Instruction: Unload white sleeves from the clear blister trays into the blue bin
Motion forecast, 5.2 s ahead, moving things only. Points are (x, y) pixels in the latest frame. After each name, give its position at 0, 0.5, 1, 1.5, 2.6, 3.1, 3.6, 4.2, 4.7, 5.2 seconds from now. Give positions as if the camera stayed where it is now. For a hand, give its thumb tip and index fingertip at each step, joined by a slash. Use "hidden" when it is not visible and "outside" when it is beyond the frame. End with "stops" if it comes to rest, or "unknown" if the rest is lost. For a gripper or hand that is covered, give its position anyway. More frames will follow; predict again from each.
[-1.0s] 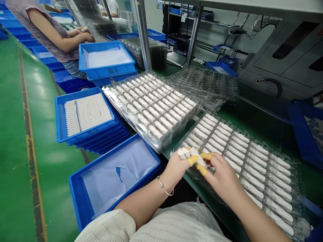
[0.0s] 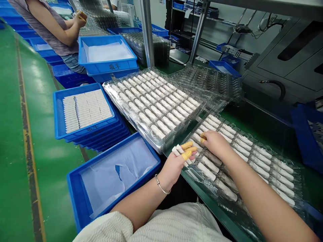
white plastic sleeve: (183, 153) (197, 165) (212, 169) (213, 169) (211, 170) (213, 173) (207, 166) (197, 143) (196, 142) (201, 146)
white plastic sleeve: (178, 154) (186, 161) (190, 161) (191, 161) (191, 163) (190, 163) (188, 161) (178, 156) (183, 157) (205, 167)
left hand: (192, 152)/(192, 144) (204, 164)/(207, 155) (209, 164)/(208, 166) (211, 164)/(206, 167) (214, 173)/(210, 163) (211, 173)/(206, 172) (206, 166)/(201, 166) (193, 154)/(193, 148) (198, 156)/(199, 149) (212, 168)/(213, 157)
right hand: (204, 140)/(203, 140) (200, 176)/(195, 170) (218, 170)/(211, 173) (215, 171)/(209, 174) (218, 180)/(215, 181) (218, 171)/(212, 177) (209, 175)/(207, 168) (204, 146)/(201, 144) (203, 148)/(199, 147) (209, 174)/(207, 177)

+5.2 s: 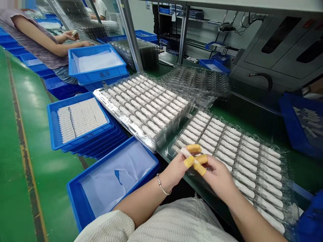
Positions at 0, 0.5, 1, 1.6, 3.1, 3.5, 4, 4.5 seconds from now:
white plastic sleeve: (191, 158) (200, 160) (194, 157) (182, 142) hidden hidden hidden hidden
white plastic sleeve: hidden hidden hidden hidden hidden outside (248, 210) (248, 204)
left hand: (195, 158)/(199, 148) (196, 155)/(194, 157) (193, 155)/(191, 159) (175, 147)/(175, 138) (200, 165)/(206, 152) (208, 180)/(217, 170) (248, 215)/(248, 208) (238, 206)/(241, 196)
right hand: (194, 165)/(194, 167) (206, 161)/(200, 167) (195, 167)/(194, 163) (187, 145)/(186, 145) (307, 226)/(312, 224) outside (258, 220)/(259, 210) (256, 219)/(252, 211)

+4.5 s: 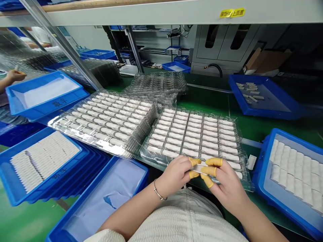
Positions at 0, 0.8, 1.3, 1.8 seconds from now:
white plastic sleeve: (202, 168) (197, 167) (193, 164) (196, 168)
left hand: (198, 173)/(200, 165) (192, 163)/(191, 167) (190, 158)/(187, 164) (193, 173)/(190, 177)
right hand: (206, 176)/(201, 171) (204, 168)/(203, 178) (198, 168)/(195, 169) (198, 171)/(194, 166)

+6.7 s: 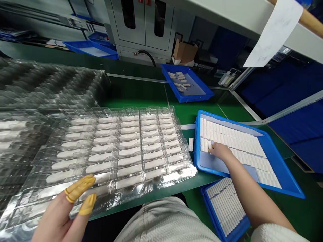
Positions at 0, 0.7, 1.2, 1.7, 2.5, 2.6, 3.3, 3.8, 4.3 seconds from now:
bunch of white plastic sleeves: (207, 145) (206, 142) (206, 142) (216, 143) (219, 147) (218, 148) (215, 149) (205, 147) (132, 233)
left hand: (90, 200)/(92, 180) (88, 206)/(92, 187) (90, 207)/(95, 190) (92, 206)/(99, 191) (93, 207)/(99, 193) (94, 206)/(100, 192) (86, 213)/(95, 196) (120, 224)/(128, 202) (145, 241)/(142, 222)
right hand: (210, 149)/(213, 149) (206, 147)/(209, 146) (202, 145)/(205, 145) (215, 143)/(219, 143) (217, 148)/(221, 149) (216, 149)/(220, 149) (214, 153)/(217, 151) (199, 155)/(200, 148) outside/(115, 238)

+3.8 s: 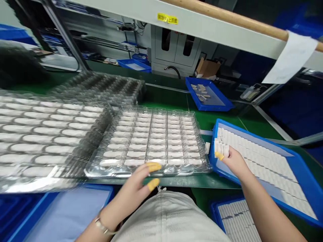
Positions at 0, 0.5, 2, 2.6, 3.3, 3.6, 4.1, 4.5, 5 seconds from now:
bunch of white plastic sleeves: (222, 149) (165, 185) (164, 192) (166, 181) (164, 183) (163, 183) (163, 177) (158, 170) (152, 167)
left hand: (156, 179)/(160, 168) (173, 193)/(171, 182) (173, 209)/(168, 192) (170, 191)/(167, 185) (166, 189)/(163, 186) (163, 189)/(162, 187) (160, 182)/(161, 172) (148, 160)/(168, 167) (156, 166)/(161, 162)
right hand: (216, 154)/(216, 149) (159, 190)/(157, 182) (166, 191)/(173, 194) (165, 184)/(165, 182) (164, 187)/(161, 183) (164, 186)/(158, 179) (172, 177)/(163, 180) (172, 174)/(160, 178) (168, 183)/(156, 186)

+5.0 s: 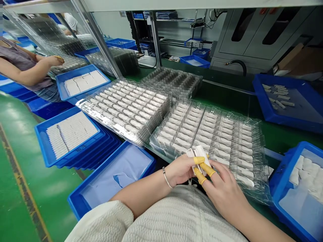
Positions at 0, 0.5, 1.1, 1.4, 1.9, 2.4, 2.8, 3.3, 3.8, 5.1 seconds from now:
bunch of white plastic sleeves: (198, 159) (205, 170) (202, 196) (202, 199) (203, 197) (207, 192) (205, 188) (204, 179) (196, 170) (187, 167)
white plastic sleeve: hidden hidden hidden hidden hidden hidden hidden (212, 180) (211, 175) (199, 166)
left hand: (206, 159)/(208, 158) (212, 186)/(207, 178) (201, 220)/(212, 193) (203, 225)/(211, 179) (198, 218)/(211, 181) (205, 214)/(210, 190) (208, 204)/(203, 194) (211, 196)/(211, 190) (209, 182)/(207, 180) (199, 172)/(202, 172)
right hand: (210, 181)/(198, 177) (209, 176)/(209, 162) (204, 204)/(199, 198) (203, 206)/(197, 199) (204, 202)/(195, 191) (202, 195)/(198, 189) (203, 191)/(201, 187) (210, 178)/(208, 169) (211, 167)/(211, 168) (201, 165)/(201, 166)

